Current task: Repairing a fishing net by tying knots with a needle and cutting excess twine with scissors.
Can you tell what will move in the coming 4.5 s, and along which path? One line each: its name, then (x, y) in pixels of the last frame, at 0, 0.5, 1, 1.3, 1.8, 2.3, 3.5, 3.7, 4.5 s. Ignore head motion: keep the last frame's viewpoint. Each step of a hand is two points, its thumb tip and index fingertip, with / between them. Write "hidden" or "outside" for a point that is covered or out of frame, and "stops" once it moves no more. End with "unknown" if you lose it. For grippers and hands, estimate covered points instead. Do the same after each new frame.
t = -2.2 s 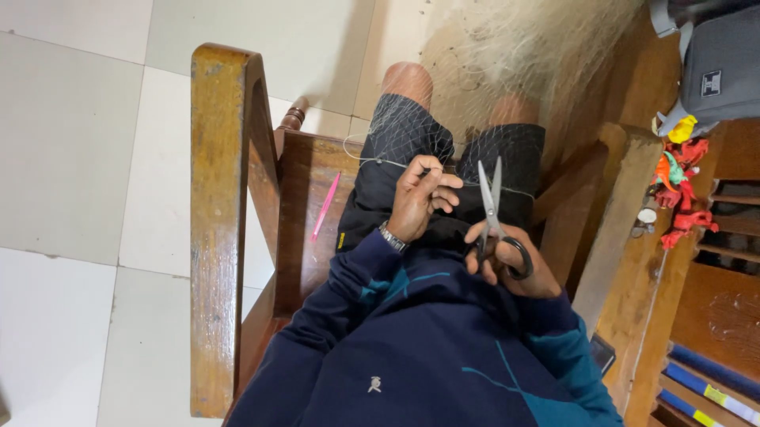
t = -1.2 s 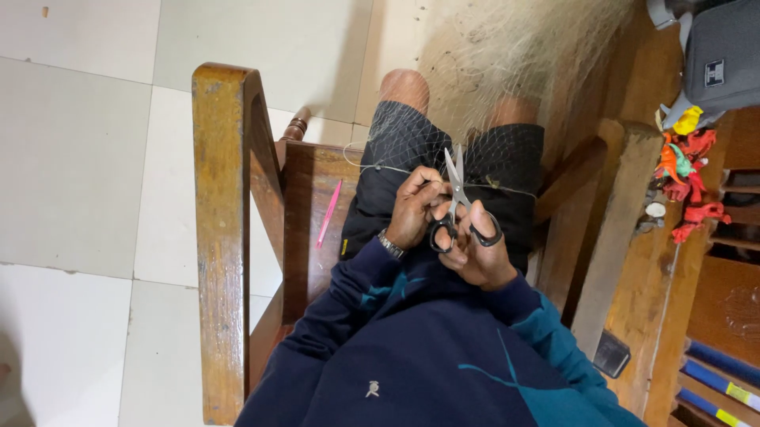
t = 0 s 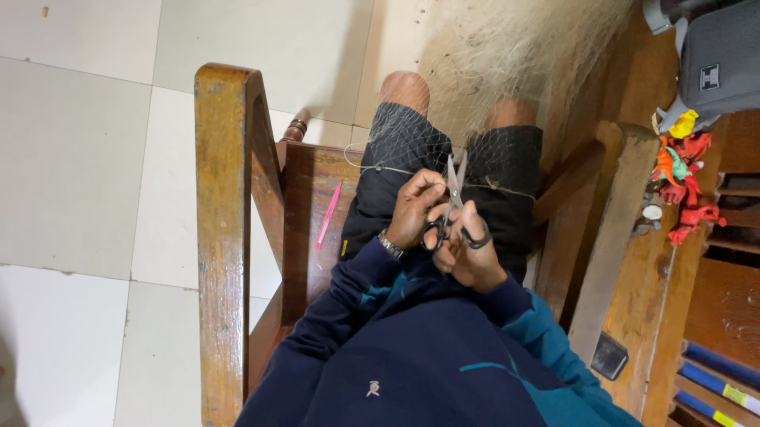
black-handled scissors: (455, 202) (519, 198) (522, 192) (536, 203) (533, 200) (534, 201) (534, 186) (511, 208) (487, 211)
translucent fishing net: (499, 82) (490, 80) (483, 83) (492, 87) (487, 89) (483, 90) (474, 87) stops
left hand: (443, 185)/(444, 183) (444, 187)/(446, 183) (438, 202)/(443, 186) (453, 199)/(461, 189) (460, 185)/(464, 179) (455, 185)/(459, 183) stops
right hand: (466, 203)/(433, 215) (473, 240)/(479, 197) (488, 224)/(497, 187) (500, 235)/(510, 197) (498, 229)/(509, 195) (499, 229)/(510, 195) (496, 215)/(515, 180) (491, 250)/(492, 213) (482, 247)/(476, 224)

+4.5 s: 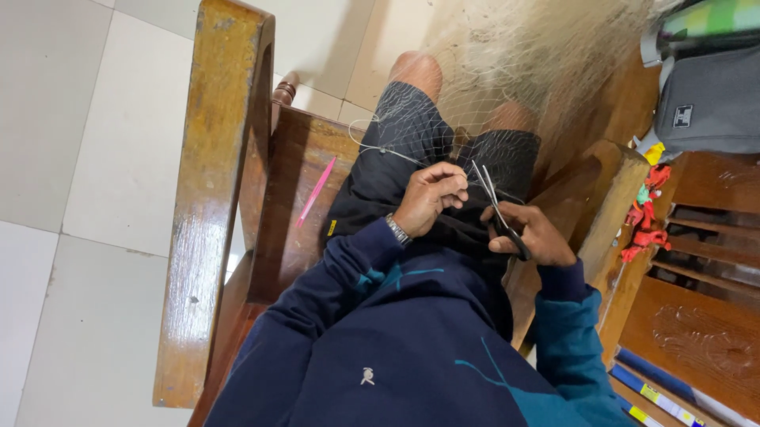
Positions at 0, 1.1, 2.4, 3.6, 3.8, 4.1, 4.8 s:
black-handled scissors: (496, 210) (499, 197) (503, 202) (527, 206) (504, 200) (498, 195) (561, 174)
translucent fishing net: (505, 78) (505, 75) (516, 85) (518, 89) (517, 87) (518, 87) (525, 87)
left hand: (464, 179)/(467, 177) (463, 183)/(464, 179) (458, 183)/(460, 177) (457, 183)/(462, 179) (460, 185)/(464, 182) (462, 187)/(465, 186) (442, 163)/(444, 159)
right hand: (486, 245)/(482, 221) (487, 235)/(488, 208) (522, 234)/(512, 204) (535, 246)/(546, 222) (513, 240)/(532, 213) (510, 234)/(519, 206) (521, 213)/(528, 173)

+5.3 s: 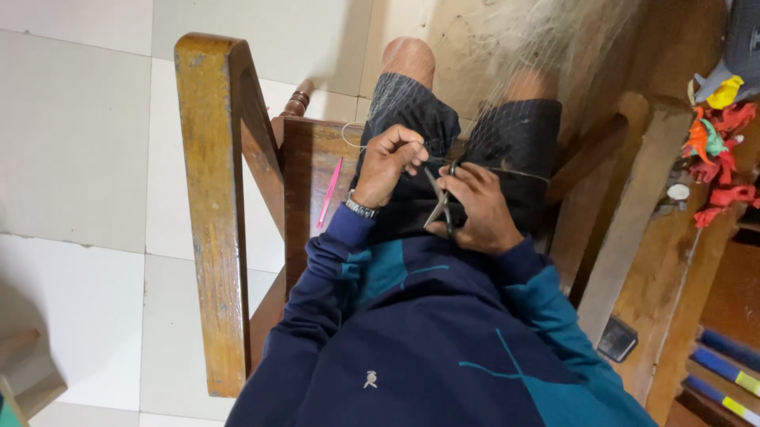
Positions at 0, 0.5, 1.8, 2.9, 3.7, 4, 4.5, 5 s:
black-handled scissors: (443, 202) (443, 215) (483, 219) (531, 203) (490, 221) (491, 212) (480, 189) (494, 198)
translucent fishing net: (505, 66) (513, 67) (512, 53) (492, 55) (494, 54) (500, 58) (505, 60) (499, 63)
left hand: (419, 146)/(421, 143) (425, 147)/(428, 142) (465, 163)/(467, 162) (465, 176)/(473, 171) (459, 168)/(460, 161) (455, 170)/(457, 162) (456, 169)/(456, 165) (423, 161)/(427, 157)
right hand: (424, 228)/(438, 179) (423, 242)/(437, 196) (460, 246)/(477, 202) (487, 235)/(505, 189) (480, 265)/(476, 238) (480, 248)/(483, 227) (474, 228)/(482, 210) (482, 241)/(475, 209)

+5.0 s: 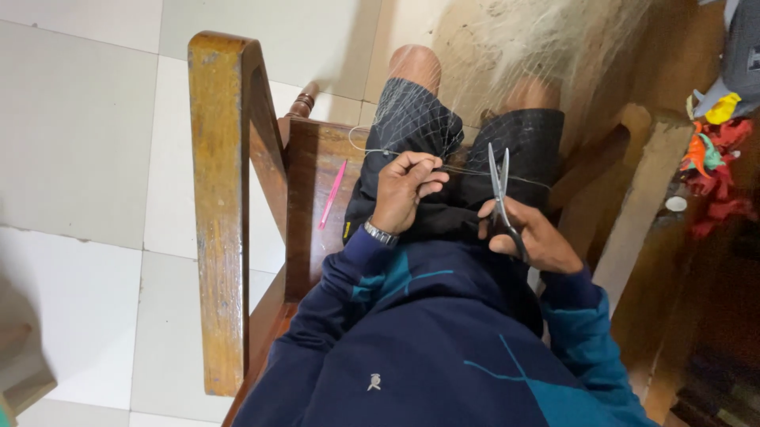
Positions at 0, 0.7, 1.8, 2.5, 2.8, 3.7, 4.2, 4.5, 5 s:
black-handled scissors: (500, 202) (459, 221) (507, 127) (490, 99) (499, 100) (491, 106) stops
translucent fishing net: (508, 69) (507, 66) (528, 49) (511, 35) (504, 34) (503, 39) stops
left hand: (430, 163)/(434, 159) (421, 169)/(423, 177) (438, 145)/(437, 152) (441, 127)/(443, 133) (445, 115)/(447, 119) (431, 116)/(435, 121) (430, 159)/(425, 127) (451, 147)/(445, 127) (434, 145)/(429, 129)
right hand: (487, 244)/(480, 213) (456, 255)/(446, 241) (465, 174)/(472, 135) (459, 148)/(467, 117) (464, 141)/(477, 111) (453, 147)/(468, 118) stops

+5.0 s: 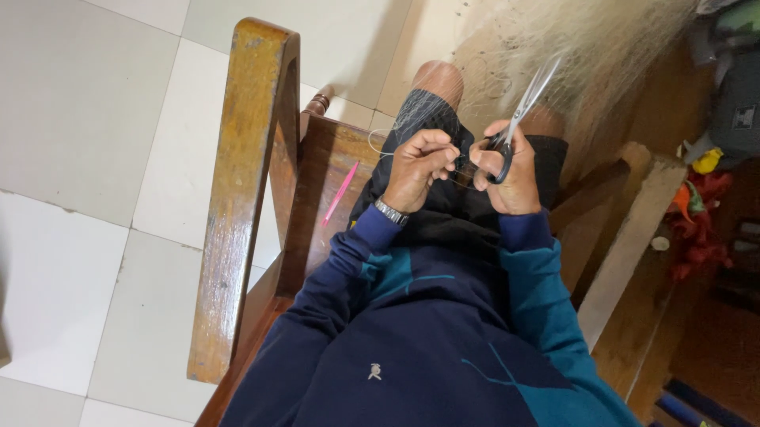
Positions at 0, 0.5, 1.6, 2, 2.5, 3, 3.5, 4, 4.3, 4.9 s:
black-handled scissors: (512, 126) (504, 125) (499, 125) (498, 124) (497, 122) (495, 121) (515, 143) (454, 222) (451, 227) (441, 209)
translucent fishing net: (532, 69) (529, 70) (524, 71) (523, 71) (526, 71) (524, 70) (515, 76) stops
left hand: (452, 155)/(448, 140) (449, 177)/(457, 153) (437, 166)/(441, 165) (441, 158)/(445, 157) (436, 158)/(438, 160) (433, 159)/(436, 161) (431, 174)/(433, 175) stops
right hand: (472, 154)/(490, 133) (466, 156)/(483, 135) (459, 159)/(475, 136) (458, 160)/(474, 138) (458, 160)/(473, 138) (458, 157)/(473, 135) (464, 177)/(483, 149) (442, 258)/(434, 238) (438, 259)/(436, 245) (419, 238)/(440, 225)

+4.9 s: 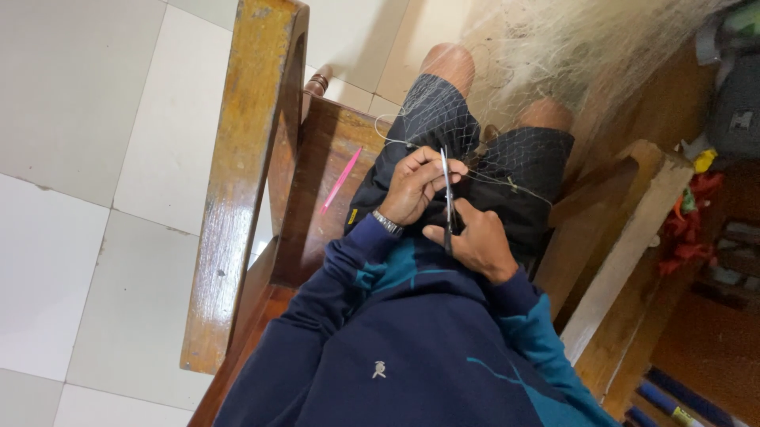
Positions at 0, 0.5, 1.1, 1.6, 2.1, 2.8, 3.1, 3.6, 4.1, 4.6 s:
black-handled scissors: (450, 202) (449, 193) (513, 148) (522, 112) (543, 116) (555, 118) (552, 126) (550, 126) (543, 125) (523, 124)
translucent fishing net: (537, 72) (538, 75) (539, 69) (536, 61) (534, 60) (537, 58) (531, 53) (528, 54) (531, 56) (531, 63)
left hand: (444, 163)/(445, 165) (443, 163)/(442, 166) (444, 154)/(445, 157) (455, 132)/(458, 133) (470, 115)/(472, 118) (486, 121)/(489, 121) (486, 115)/(491, 112) (479, 118)/(485, 111) (460, 131)/(460, 111) (464, 145)/(467, 143)
right hand: (427, 230)/(447, 218) (431, 218)/(455, 209) (475, 174)/(485, 147) (479, 137)/(496, 118) (491, 136)/(514, 118) (503, 130)/(529, 118) (506, 136)/(532, 122) (501, 138)/(526, 125) (488, 140)/(512, 129) (472, 147)/(493, 131)

